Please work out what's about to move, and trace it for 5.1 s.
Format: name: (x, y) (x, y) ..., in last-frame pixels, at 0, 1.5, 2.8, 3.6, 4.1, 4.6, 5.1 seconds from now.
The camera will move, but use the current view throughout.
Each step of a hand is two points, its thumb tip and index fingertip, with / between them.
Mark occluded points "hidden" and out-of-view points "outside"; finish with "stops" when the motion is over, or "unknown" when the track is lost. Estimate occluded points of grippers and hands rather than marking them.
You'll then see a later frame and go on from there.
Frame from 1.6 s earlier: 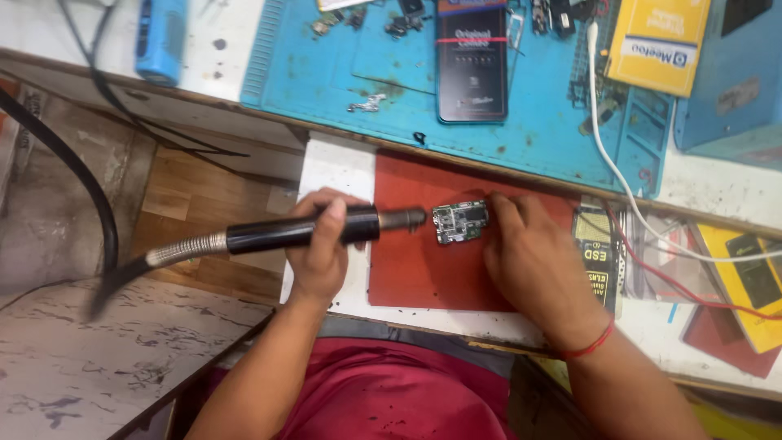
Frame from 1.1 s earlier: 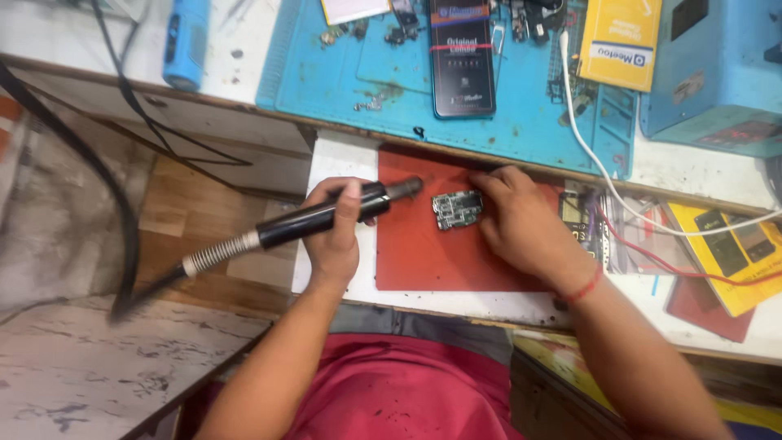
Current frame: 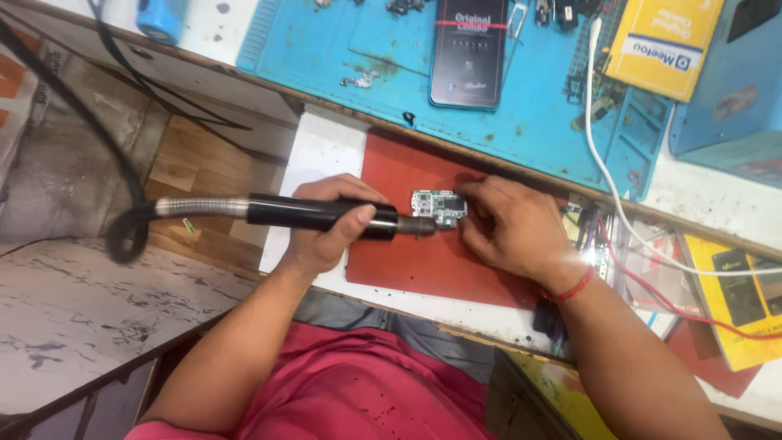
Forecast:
black hot air gun handpiece: (321, 215) (303, 199) (307, 210) (312, 218) (316, 213) (315, 219) (318, 227)
left hand: (372, 209)/(380, 205) (344, 185)/(354, 181) (354, 196)/(363, 191) (364, 211)/(368, 200) (362, 198)/(365, 188) (369, 210)/(373, 199) (369, 218)/(372, 202)

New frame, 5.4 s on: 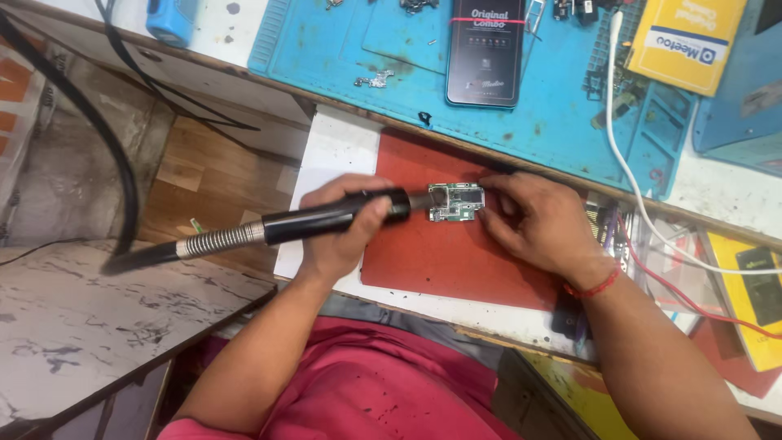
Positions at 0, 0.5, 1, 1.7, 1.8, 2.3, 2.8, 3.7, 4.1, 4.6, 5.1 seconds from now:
black hot air gun handpiece: (335, 216) (334, 215) (335, 221) (348, 229) (344, 219) (338, 210) (336, 214) (339, 212) (349, 224) (346, 219) (338, 211)
left hand: (382, 200)/(382, 188) (382, 201)/(382, 186) (389, 209)/(391, 196) (405, 233)/(407, 213) (394, 209)/(392, 192) (385, 194)/(381, 178) (379, 198)/(380, 185) (385, 195)/(384, 182) (404, 225)/(403, 206) (397, 215)/(398, 195) (388, 197)/(385, 183)

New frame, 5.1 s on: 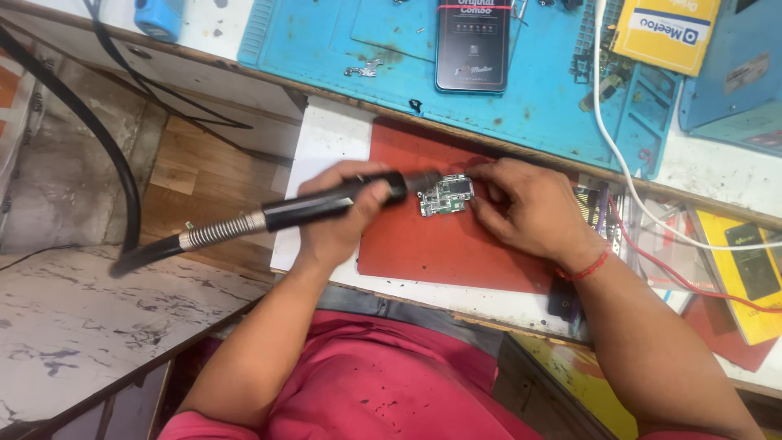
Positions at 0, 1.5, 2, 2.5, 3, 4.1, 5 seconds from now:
black hot air gun handpiece: (334, 202) (337, 206) (331, 200) (340, 210) (339, 212) (339, 211) (344, 219)
left hand: (383, 185)/(380, 172) (392, 194)/(391, 176) (384, 183)/(384, 172) (395, 204)/(394, 186) (389, 197)/(385, 181) (389, 200)/(386, 181) (397, 213)/(393, 192)
right hand: (476, 200)/(468, 172) (515, 309)/(512, 282) (479, 213)/(469, 166) (474, 199)/(467, 168) (474, 197)/(470, 168) (477, 205)/(476, 174) (481, 204)/(482, 174)

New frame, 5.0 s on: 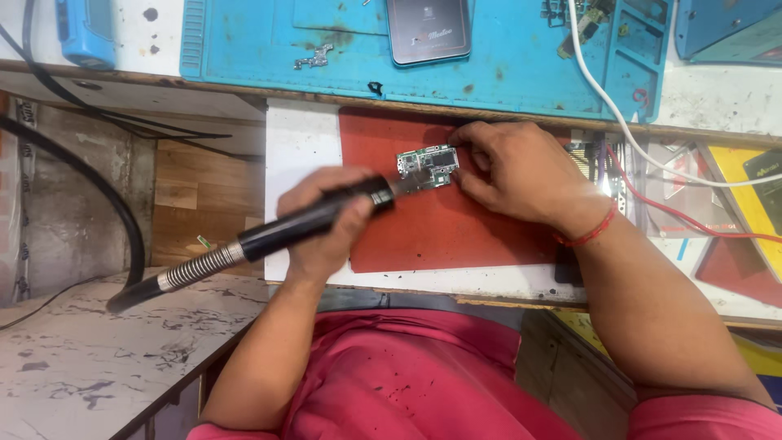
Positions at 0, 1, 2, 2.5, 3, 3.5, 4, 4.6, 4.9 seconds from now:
black hot air gun handpiece: (314, 219) (317, 215) (315, 215) (297, 209) (313, 214) (309, 215) (301, 202) (312, 215) (305, 204)
left hand: (366, 202)/(362, 179) (373, 205)/(367, 179) (363, 193)/(356, 168) (348, 182)/(346, 165) (365, 200)/(363, 182) (360, 196)/(360, 181) (347, 176)/(347, 162) (365, 197)/(364, 180) (350, 179)/(347, 166)
right hand: (461, 173)/(456, 141) (454, 177)/(444, 142) (457, 174)/(446, 140) (461, 173)/(451, 144) (459, 172)/(449, 137) (455, 172)/(440, 144) (450, 172)/(436, 140) (453, 171)/(436, 139) (455, 165)/(444, 138)

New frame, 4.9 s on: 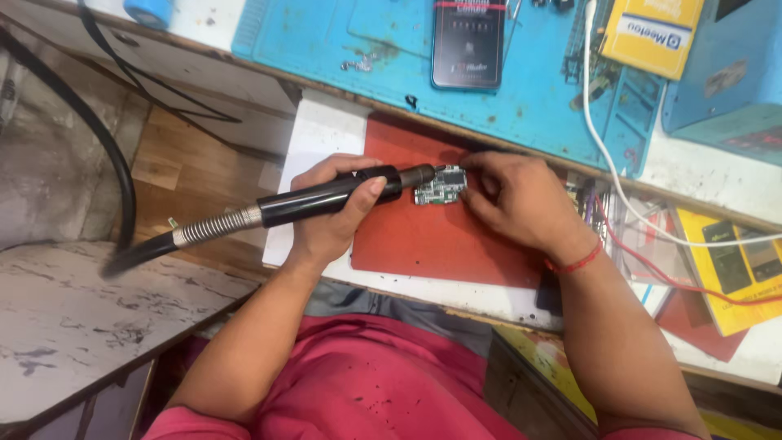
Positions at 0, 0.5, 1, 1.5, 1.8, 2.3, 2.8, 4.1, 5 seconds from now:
black hot air gun handpiece: (329, 198) (333, 199) (340, 208) (343, 206) (331, 195) (336, 200) (341, 208) (340, 206) (337, 201)
left hand: (377, 183)/(373, 172) (387, 188)/(384, 175) (397, 205)/(392, 186) (395, 198)/(388, 177) (379, 177)/(373, 162) (389, 186)/(383, 171) (400, 204)/(393, 181) (394, 198)/(389, 181) (390, 190)/(388, 176)

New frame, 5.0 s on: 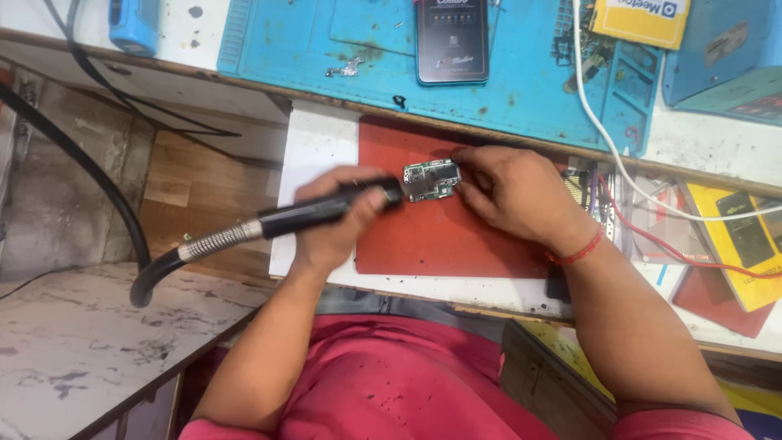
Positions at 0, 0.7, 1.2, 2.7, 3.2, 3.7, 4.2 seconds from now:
left hand: (382, 193)/(380, 178) (387, 203)/(387, 186) (394, 208)/(390, 188) (373, 186)/(369, 167) (394, 203)/(388, 180) (394, 207)/(387, 184) (390, 202)/(382, 179)

